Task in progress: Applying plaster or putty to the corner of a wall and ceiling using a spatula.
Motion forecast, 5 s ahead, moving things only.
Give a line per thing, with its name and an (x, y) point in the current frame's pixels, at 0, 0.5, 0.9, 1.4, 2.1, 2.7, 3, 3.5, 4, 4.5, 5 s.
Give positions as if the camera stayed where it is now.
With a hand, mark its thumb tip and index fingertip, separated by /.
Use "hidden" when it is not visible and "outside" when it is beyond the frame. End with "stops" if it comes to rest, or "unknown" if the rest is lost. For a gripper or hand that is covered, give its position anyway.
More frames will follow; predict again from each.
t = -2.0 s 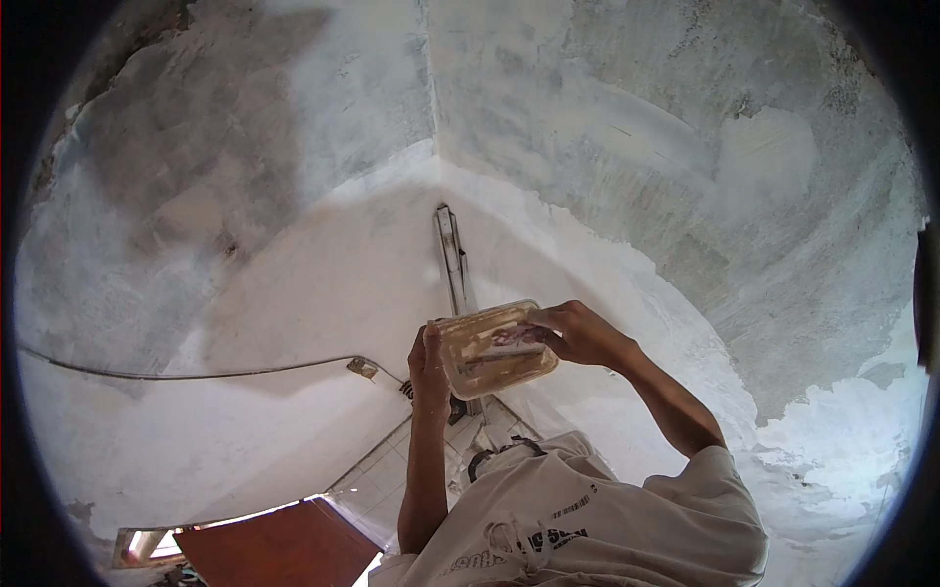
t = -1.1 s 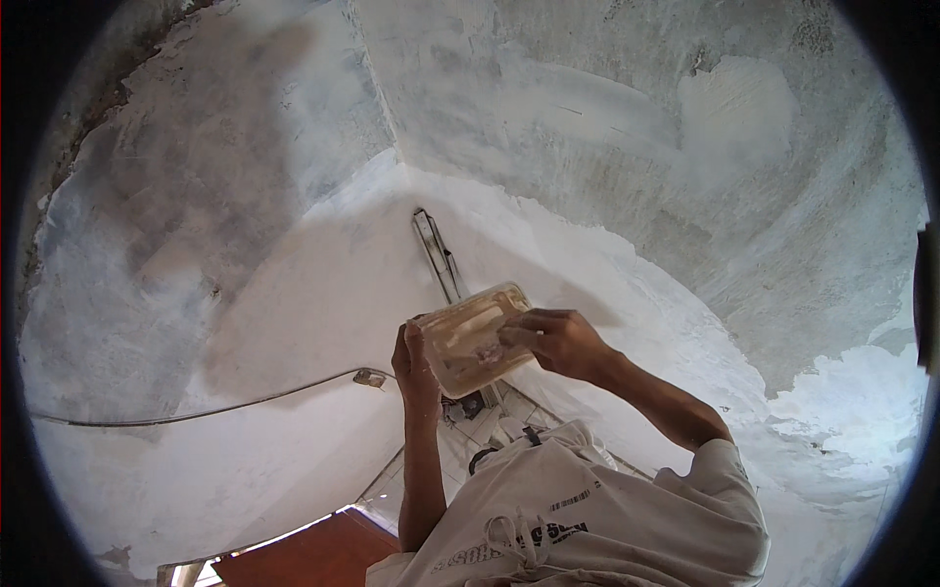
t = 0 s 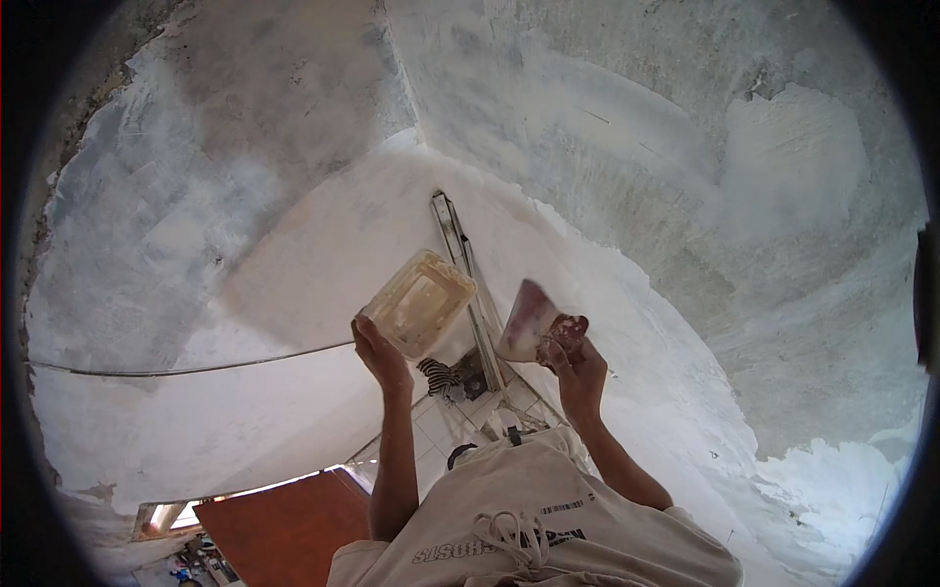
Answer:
translucent plastic putty tub: (420, 304) (447, 341) (386, 320) (410, 329) (418, 328) (429, 345) (447, 359) (449, 365) (454, 365) (464, 365) (490, 372)
red-handled putty scraper: (535, 326) (486, 359) (524, 363) (491, 326) (492, 318) (467, 366) (463, 356) (455, 373) (469, 376) (472, 374) (494, 365)
left hand: (360, 317)/(374, 312) (387, 370)/(400, 359) (332, 361)/(352, 351) (352, 353)/(371, 347) (361, 341)/(378, 332) (370, 346)/(389, 340) (391, 339)/(412, 331) (397, 339)/(418, 335) (401, 343)/(419, 337) (415, 341)/(430, 337) (439, 343)/(454, 340)
right hand: (553, 346)/(554, 340) (499, 357)/(501, 365) (537, 361)/(544, 370) (513, 341)/(508, 336) (509, 340)/(499, 329) (499, 372)/(476, 363) (476, 355)/(467, 347) (466, 370)/(461, 356) (476, 365)/(471, 357) (485, 363)/(481, 352) (499, 353)/(500, 347)

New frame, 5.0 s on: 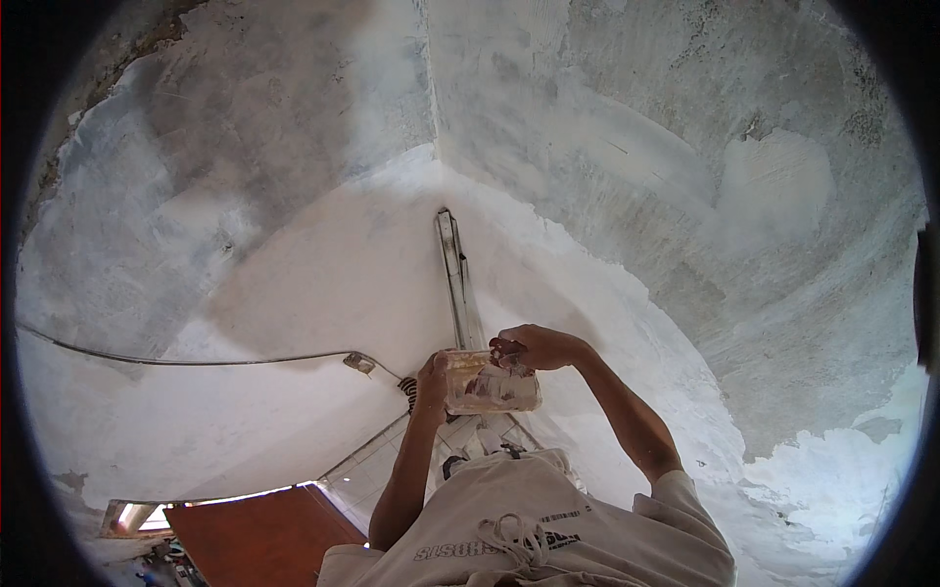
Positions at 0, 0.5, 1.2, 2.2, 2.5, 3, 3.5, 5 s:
translucent plastic putty tub: (491, 383) (521, 355) (531, 335) (552, 338) (531, 336) (521, 332) (556, 289) (452, 290)
red-handled putty scraper: (499, 374) (563, 261) (689, 163) outside outside outside (531, 9) (506, 280)
left hand: (444, 352)/(456, 351) (464, 324)/(486, 324) (475, 305)/(496, 302) (496, 296)/(519, 294) (471, 298)/(495, 298) (455, 298)/(482, 296) (473, 246)/(507, 247) (385, 320)/(404, 302)
right hand: (505, 362)/(505, 357) (585, 241)/(575, 242) (684, 195)/(680, 163) (667, 7)/(665, 2) (620, 35)/(615, 31) (585, 21)/(579, 18) (565, 40)/(562, 40) (526, 309)/(522, 298)

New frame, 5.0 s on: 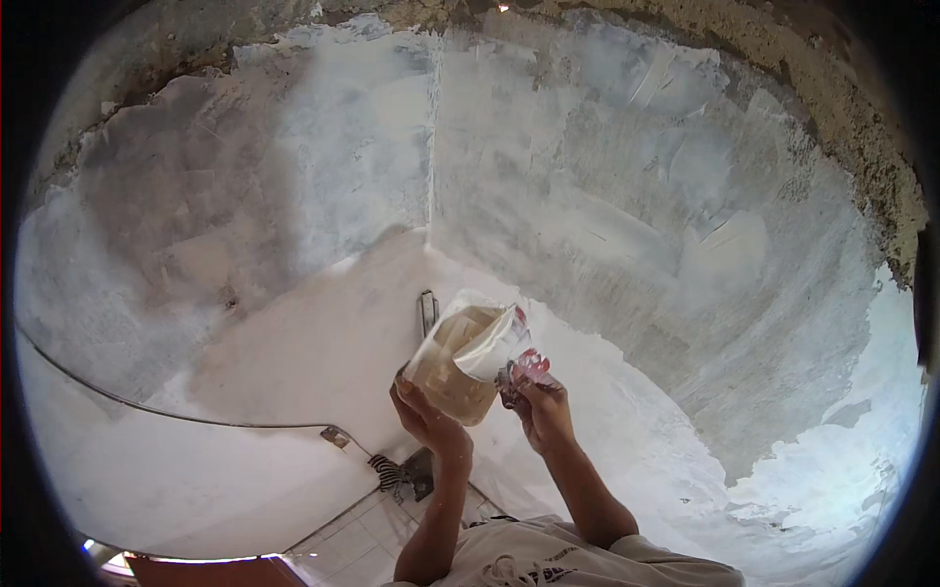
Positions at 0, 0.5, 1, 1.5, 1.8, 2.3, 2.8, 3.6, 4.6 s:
translucent plastic putty tub: (458, 360) (422, 365) (459, 376) (463, 374) (476, 384) (486, 386) (481, 394) (500, 396) (508, 379)
red-handled putty scraper: (502, 351) (512, 419) (508, 409) (554, 382) (547, 383) (530, 396) (500, 426) (508, 440) (695, 281)
left hand: (399, 386)/(412, 371) (366, 396)/(374, 384) (402, 395)/(413, 380) (412, 376)/(419, 361) (431, 384)/(436, 371) (450, 389)/(454, 374) (445, 390)/(448, 378) (467, 394)/(469, 383) (446, 369)/(462, 364)
right hand: (521, 374)/(516, 365) (525, 425)/(521, 424) (517, 417)/(511, 421) (579, 373)/(574, 371) (567, 383)/(568, 376) (545, 383)/(548, 379) (515, 412)/(510, 407) (515, 424)/(511, 427) (723, 287)/(718, 271)

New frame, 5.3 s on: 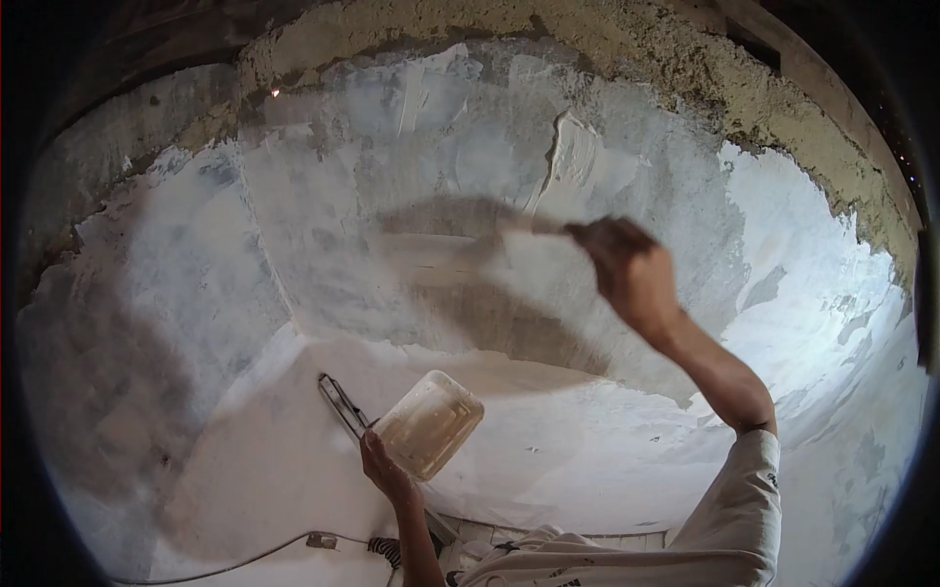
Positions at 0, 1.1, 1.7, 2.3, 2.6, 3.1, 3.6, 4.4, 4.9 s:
translucent plastic putty tub: (427, 426) (446, 437) (465, 417) (482, 402) (499, 397) (501, 400) (503, 403) (473, 400) (466, 404)
red-handled putty scraper: (546, 227) (612, 288) (601, 291) (764, 224) (720, 171) (725, 163) (673, 169) (569, 342) (609, 282)
left hand: (368, 435)/(383, 427) (388, 445)/(399, 435) (409, 421)/(418, 408) (429, 407)/(440, 397) (446, 402)/(460, 392) (447, 402)/(454, 394) (447, 404)/(456, 395) (414, 404)/(425, 392) (408, 407)/(415, 395)
right hand: (602, 251)/(576, 234) (636, 303)/(619, 286) (606, 303)/(596, 285) (769, 242)/(769, 231) (715, 201)/(715, 174) (726, 191)/(726, 161) (680, 212)/(671, 188) (577, 370)/(561, 359) (614, 326)/(603, 296)

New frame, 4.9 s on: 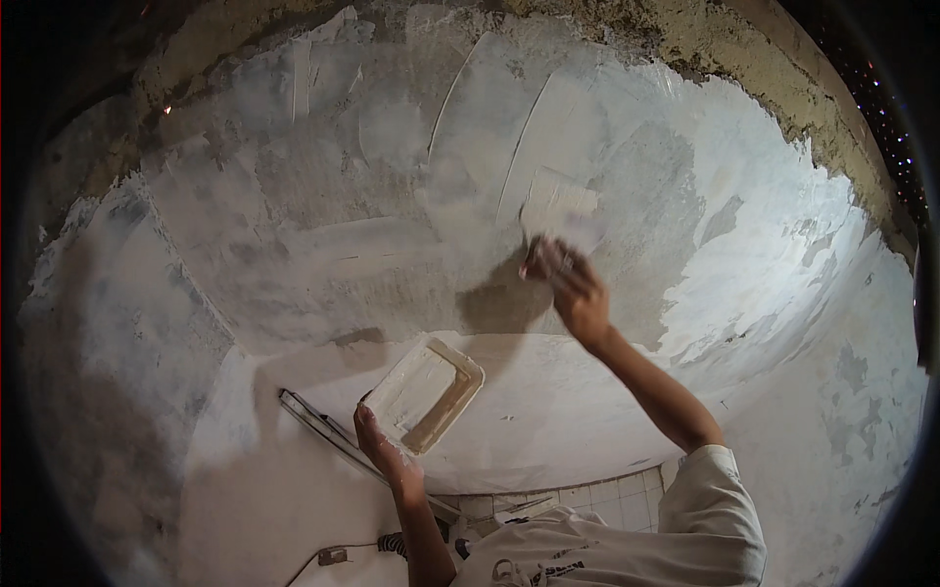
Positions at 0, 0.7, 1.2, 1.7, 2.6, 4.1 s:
translucent plastic putty tub: (423, 395) (421, 394) (398, 402) (382, 409) (364, 426) (313, 490)
red-handled putty scraper: (548, 238) (545, 240) (602, 159) (468, 353) (381, 212) (205, 173)
left hand: (364, 412)/(369, 396) (361, 409)/(368, 394) (342, 424)/(349, 411) (329, 441)/(337, 426) (313, 454)/(325, 441) (287, 532)/(291, 514)
right hand: (561, 283)/(543, 254) (554, 282)/(543, 252) (618, 170)/(602, 142) (484, 365)/(462, 353) (434, 211)/(392, 210) (243, 182)/(242, 179)

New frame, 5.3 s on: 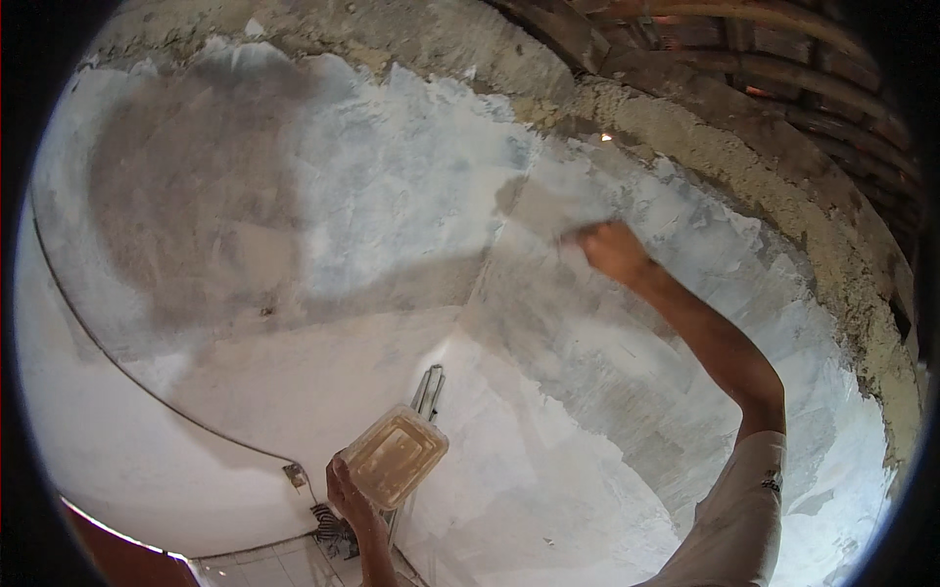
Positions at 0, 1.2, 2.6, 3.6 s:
translucent plastic putty tub: (394, 458) (400, 459) (457, 464) (460, 466)
red-handled putty scraper: (568, 236) (531, 336) (558, 465) (639, 282)
left hand: (337, 463)/(349, 458) (338, 464)/(349, 457) (401, 458)/(414, 455) (403, 457)/(415, 456)
right hand: (591, 248)/(571, 242) (543, 343)/(534, 346) (560, 475)/(547, 471) (648, 327)/(632, 302)

